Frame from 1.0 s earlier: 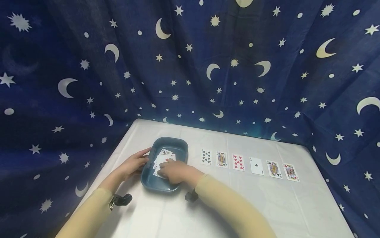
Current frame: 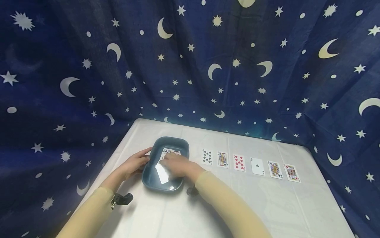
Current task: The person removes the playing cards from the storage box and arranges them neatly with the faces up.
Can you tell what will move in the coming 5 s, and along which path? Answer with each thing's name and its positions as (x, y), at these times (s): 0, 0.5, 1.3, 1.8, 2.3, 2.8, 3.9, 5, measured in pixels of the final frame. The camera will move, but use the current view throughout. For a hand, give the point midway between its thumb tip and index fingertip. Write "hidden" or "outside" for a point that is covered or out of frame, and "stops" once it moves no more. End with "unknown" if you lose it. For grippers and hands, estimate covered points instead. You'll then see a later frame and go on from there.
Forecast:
five of spades card: (162, 173) (164, 176) (165, 179) (164, 181) (167, 168) (208, 169) (204, 181) (206, 181)
right hand: (165, 173) (165, 175) (168, 179) (168, 182) (169, 167) (210, 168) (205, 177) (171, 168)

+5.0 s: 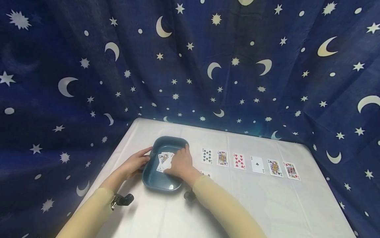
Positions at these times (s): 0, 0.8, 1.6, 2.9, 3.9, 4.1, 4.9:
ace of hearts card: (168, 163) (167, 166) (177, 153) (223, 183) stops
right hand: (171, 168) (172, 167) (178, 155) (225, 185) (204, 162) (184, 158) (167, 166)

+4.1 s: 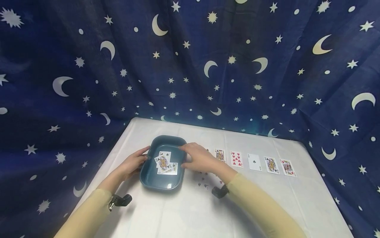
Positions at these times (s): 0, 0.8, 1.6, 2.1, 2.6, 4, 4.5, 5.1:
black queen card: (164, 163) (162, 163) (164, 161) (222, 157) (240, 183) hidden (240, 184) (240, 184)
jack of spades card: (170, 169) (170, 169) (170, 169) (170, 169) (170, 169) (170, 169) (161, 170) (163, 171)
right hand: (181, 157) (165, 166) (166, 163) (223, 158) (242, 185) (189, 159) (165, 176) (165, 171)

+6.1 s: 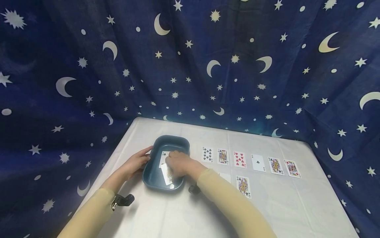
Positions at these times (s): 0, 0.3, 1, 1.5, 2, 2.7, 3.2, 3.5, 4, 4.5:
jack of spades card: (167, 174) (166, 174) (167, 170) (238, 165) (265, 187) (265, 188) (264, 190) stops
right hand: (171, 174) (168, 174) (168, 171) (238, 166) (267, 189) (268, 190) (225, 158) (179, 158) (169, 161) (169, 161)

